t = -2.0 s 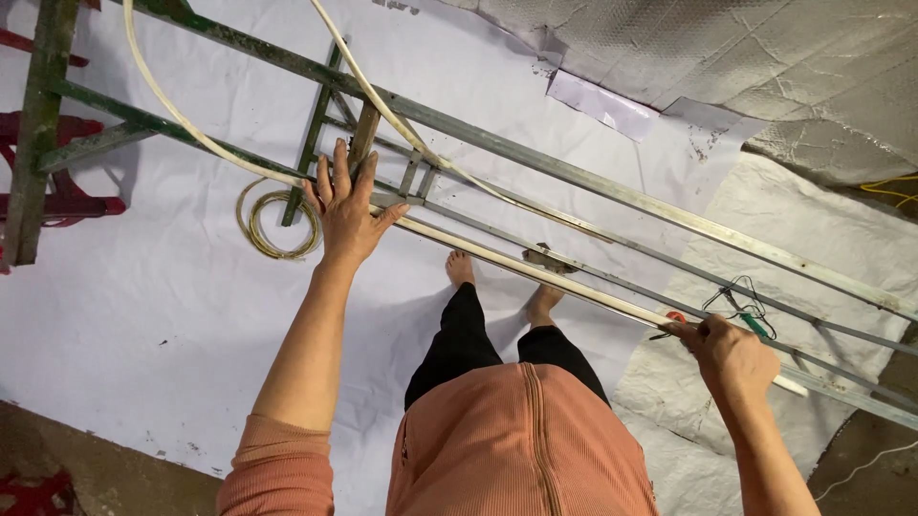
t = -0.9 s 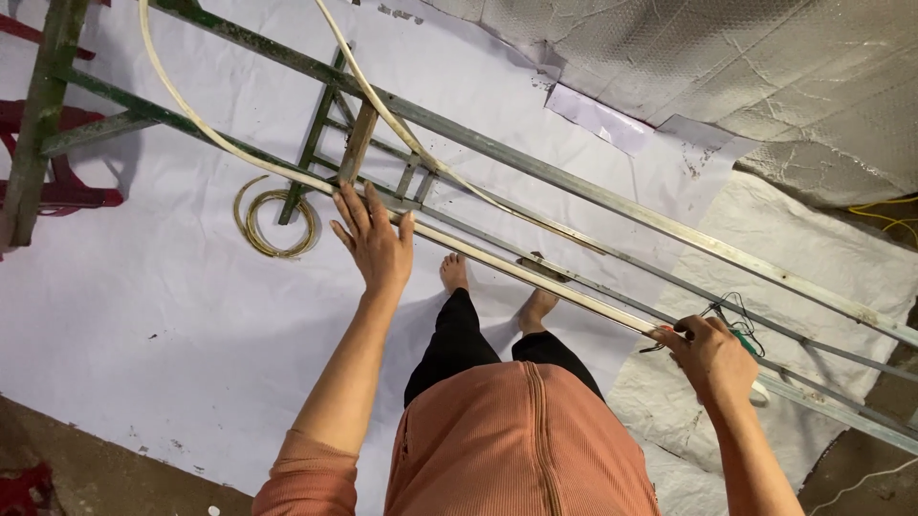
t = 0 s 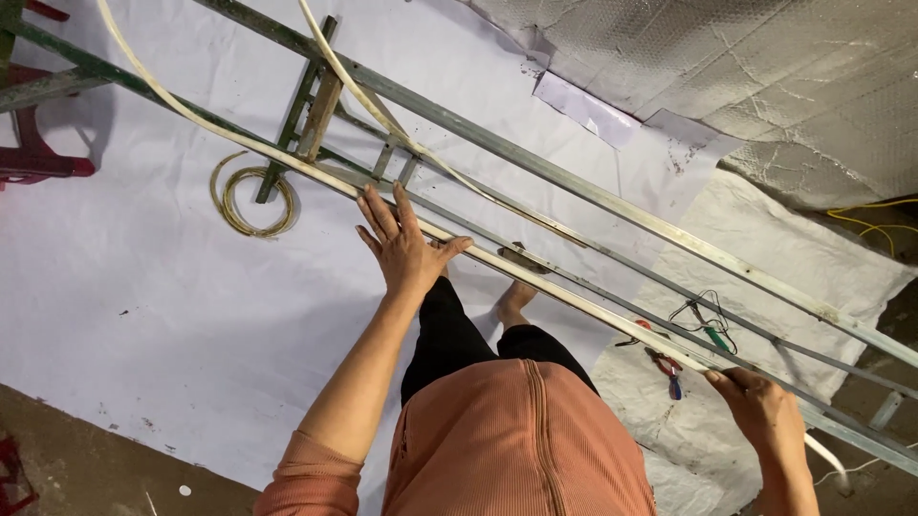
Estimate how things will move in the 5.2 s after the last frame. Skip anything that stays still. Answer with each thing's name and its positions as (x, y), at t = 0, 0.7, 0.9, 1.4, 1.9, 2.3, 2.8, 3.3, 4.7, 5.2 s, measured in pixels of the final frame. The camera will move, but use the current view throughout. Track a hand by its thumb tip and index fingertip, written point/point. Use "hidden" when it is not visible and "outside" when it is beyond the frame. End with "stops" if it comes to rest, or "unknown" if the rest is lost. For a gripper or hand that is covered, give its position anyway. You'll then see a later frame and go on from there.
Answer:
long white flexible strip: (430, 229) (434, 229) (435, 229) (433, 230) (433, 227) (436, 229) (439, 232) (436, 234) (480, 247) (492, 252)
left hand: (477, 243)/(395, 185) (475, 241)/(394, 179) (476, 241)/(395, 179) (476, 240)/(397, 177) (473, 238)/(395, 177) (437, 225)/(364, 173) (439, 230)/(368, 173) (432, 223)/(364, 171) (505, 254)/(455, 210) (480, 240)/(432, 208)
right hand: (710, 375)/(722, 381) (722, 379)/(747, 396) (731, 383)/(763, 397) (735, 388)/(783, 384) (762, 401)/(799, 388) (771, 407)/(806, 397) (699, 367)/(713, 350) (570, 298)/(572, 288) (656, 340)/(662, 328) (687, 349)/(694, 343)

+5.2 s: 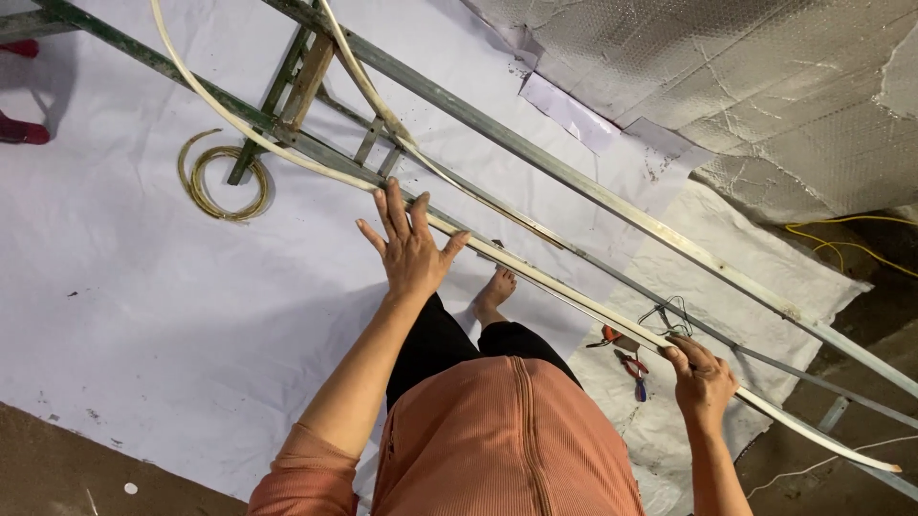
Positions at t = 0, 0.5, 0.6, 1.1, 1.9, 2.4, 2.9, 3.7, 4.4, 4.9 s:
long white flexible strip: (479, 245) (503, 258) (507, 260) (512, 260) (536, 277) (557, 287) (571, 293) (556, 285) (537, 276) (509, 267)
left hand: (469, 232)/(421, 196) (493, 249)/(453, 211) (494, 247)/(455, 212) (492, 247)/(455, 210) (464, 230)/(419, 191) (500, 248)/(462, 203) (515, 261)/(483, 232) (522, 280)/(503, 247) (517, 289)/(534, 254) (385, 170)/(345, 136)
right hand: (663, 348)/(668, 342) (681, 359)/(689, 353) (681, 360)/(688, 354) (622, 325)/(618, 313) (677, 356)/(682, 345) (703, 371)/(706, 360) (715, 381)/(719, 367) (639, 338)/(641, 323) (547, 289)/(552, 270) (550, 292)/(554, 275)

